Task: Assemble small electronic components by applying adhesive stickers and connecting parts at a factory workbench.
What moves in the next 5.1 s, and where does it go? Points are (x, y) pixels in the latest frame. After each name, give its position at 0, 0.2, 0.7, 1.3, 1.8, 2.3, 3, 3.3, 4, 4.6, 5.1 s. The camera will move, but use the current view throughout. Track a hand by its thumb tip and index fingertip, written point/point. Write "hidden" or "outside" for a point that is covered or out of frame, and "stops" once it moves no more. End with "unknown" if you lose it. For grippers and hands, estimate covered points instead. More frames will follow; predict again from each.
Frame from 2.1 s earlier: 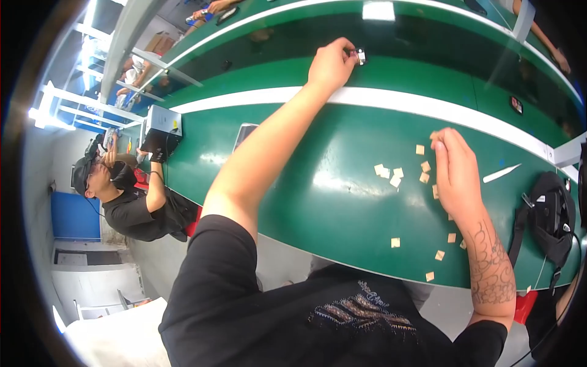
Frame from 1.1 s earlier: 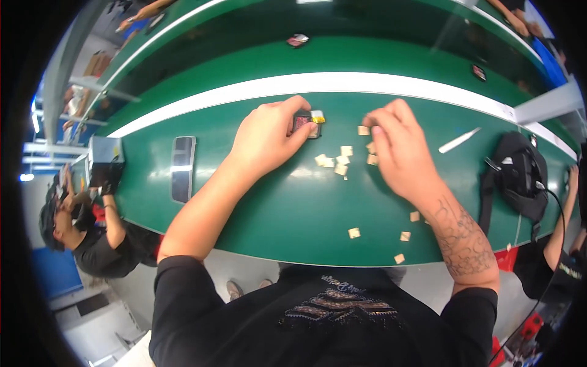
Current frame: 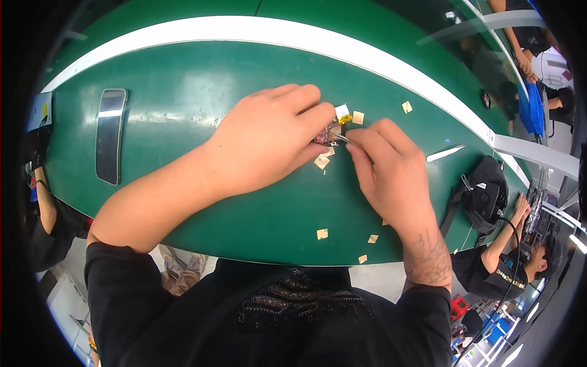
small black electronic module with battery: (330, 133) (329, 131) (329, 131) (333, 150) (338, 146) (335, 143) (332, 145) (331, 144) (325, 139) stops
metal tweezers: (345, 139) (345, 138) (352, 139) (373, 134) (378, 140) (377, 143) (366, 150) (366, 148) (353, 140) (344, 144) (340, 144)
left hand: (315, 149)/(326, 115) (316, 149)/(326, 114) (315, 147)/(327, 115) (313, 162)/(332, 133) (313, 159)/(328, 141) (313, 161)/(329, 144) (316, 159)/(326, 137) (315, 157)/(331, 130) (317, 153)/(329, 126) (312, 152)/(325, 120) (311, 153)/(325, 117)
right hand: (354, 149)/(353, 138) (357, 149)/(357, 139) (355, 145)/(356, 139) (349, 148)/(351, 125) (356, 150)/(349, 129) (363, 152)/(354, 134) (348, 150)/(345, 133) (345, 150)/(342, 132) (349, 142)/(344, 137) stops

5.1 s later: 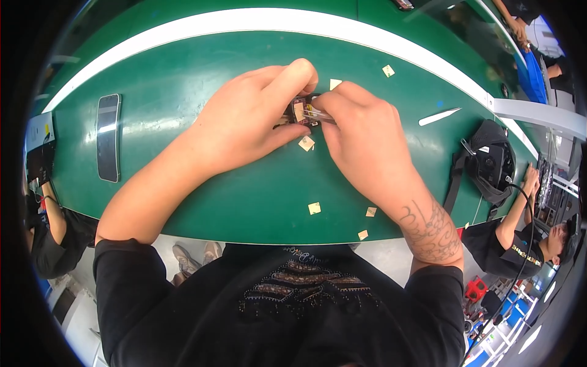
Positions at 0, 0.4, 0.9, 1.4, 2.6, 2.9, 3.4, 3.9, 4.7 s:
small black electronic module with battery: (304, 111) (308, 117) (312, 110) (311, 108) (304, 118) (303, 116) (316, 89) outside outside
metal tweezers: (322, 116) (338, 114) (358, 111) (348, 112) (336, 125) (338, 120) (341, 104) hidden hidden
left hand: (294, 129)/(300, 90) (294, 129)/(304, 105) (293, 130)/(308, 115) (294, 128)/(305, 113) (292, 119)/(299, 100) (289, 119)/(299, 101) (290, 102)/(294, 87) outside outside
right hand: (326, 119)/(324, 110) (334, 112)/(330, 105) (338, 111)/(335, 102) (330, 112)/(328, 97) (317, 137)/(319, 105) (318, 134)/(318, 104) (323, 110)/(325, 86) (338, 92)/(332, 87) (323, 87)/(321, 85)

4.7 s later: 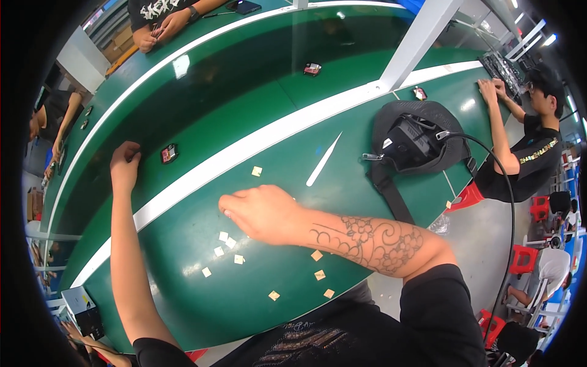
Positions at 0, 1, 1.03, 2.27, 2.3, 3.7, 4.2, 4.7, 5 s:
small black electronic module with battery: (131, 150) (193, 245) (193, 246) (188, 268) (188, 268) (186, 270) (188, 271) (189, 265) (191, 264)
metal tweezers: hidden hidden hidden (258, 225) (259, 226) hidden hidden (260, 217) (256, 199)
left hand: (137, 155)/(135, 146) (226, 251)/(215, 241) (224, 250)/(208, 233) (243, 247)/(229, 201) (243, 247)/(230, 201) (240, 248)/(232, 206) (241, 248)/(233, 207) (237, 247)/(224, 202) (235, 246)/(223, 204)
right hand: (232, 214)/(232, 211) (239, 197)/(230, 197) (241, 198)/(231, 198) (267, 225)/(254, 222) (266, 227)/(253, 224) (262, 224)/(253, 221) (265, 229)/(256, 225) (261, 225)/(254, 218) (252, 227)/(246, 214)

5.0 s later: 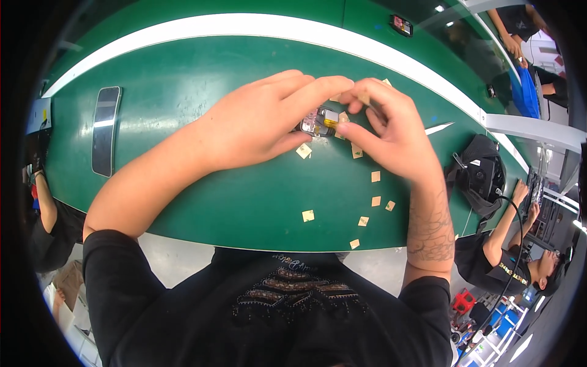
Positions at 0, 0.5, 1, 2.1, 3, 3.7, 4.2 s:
metal tweezers: (375, 108) (349, 122) (356, 115) (342, 122) (349, 121) (346, 117) hidden
left hand: (299, 133)/(348, 83) (300, 134)/(322, 99) (297, 134)/(310, 114) (296, 136)/(303, 122) (301, 133)/(310, 116) (302, 135)/(321, 107) (299, 139)/(315, 122)
right hand: (343, 128)/(349, 111) (325, 133)/(332, 112) (329, 121)/(335, 111) (333, 126)/(328, 111) (327, 125)/(326, 108) (333, 122)/(331, 112) (340, 109)/(338, 101)

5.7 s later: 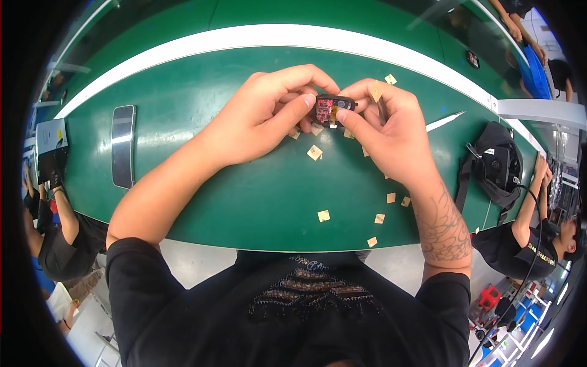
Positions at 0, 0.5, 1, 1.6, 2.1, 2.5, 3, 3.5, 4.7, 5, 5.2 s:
small black electronic module with battery: (333, 110) (327, 109) (300, 57) outside stops
small black electronic module with battery: hidden hidden hidden (503, 126) (503, 126) (500, 132) (491, 115) (476, 93) (337, 134) (336, 134) (319, 123)
left hand: (312, 99)/(332, 95) (311, 111)/(329, 92) (293, 52)/(299, 39) outside (466, 78)/(480, 80) (505, 131)/(514, 143) (497, 141)/(502, 141) (495, 113)/(505, 114) (323, 149)/(344, 112) (323, 149)/(347, 110) (309, 140)/(337, 98)
right hand: (342, 116)/(339, 108) (337, 113)/(333, 104) (376, 72)/(363, 84) (350, 48)/(342, 69) (478, 149)/(491, 144) (486, 160)/(491, 162) (478, 148)/(483, 152) (478, 145)/(484, 149) (400, 96)/(379, 95) (388, 100)/(372, 90) (366, 96)/(350, 90)

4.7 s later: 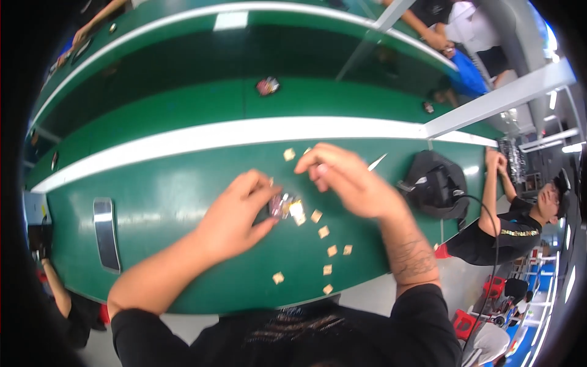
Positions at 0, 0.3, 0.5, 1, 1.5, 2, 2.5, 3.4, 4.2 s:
small black electronic module with battery: (283, 206) (282, 205) (266, 200) (280, 205) (282, 197) (274, 207) (263, 204) (258, 192) (277, 195)
metal tweezers: hidden hidden hidden hidden (290, 208) (285, 209) (280, 211) hidden (299, 197)
left hand: (271, 223)/(282, 190) (272, 223)/(284, 187) (259, 218)/(273, 180) (268, 219)/(280, 191) (265, 218)/(271, 191) (265, 228)/(271, 202) (263, 223)/(262, 194) (255, 213)/(261, 179) (268, 214)/(283, 174)
right hand: (321, 167)/(306, 171) (316, 170)/(302, 165) (295, 174)/(282, 172) (307, 199)/(291, 194) (300, 213)/(287, 204) (295, 221)/(281, 210) (292, 214)/(281, 204) (287, 204)/(284, 197) (308, 202)/(301, 192)

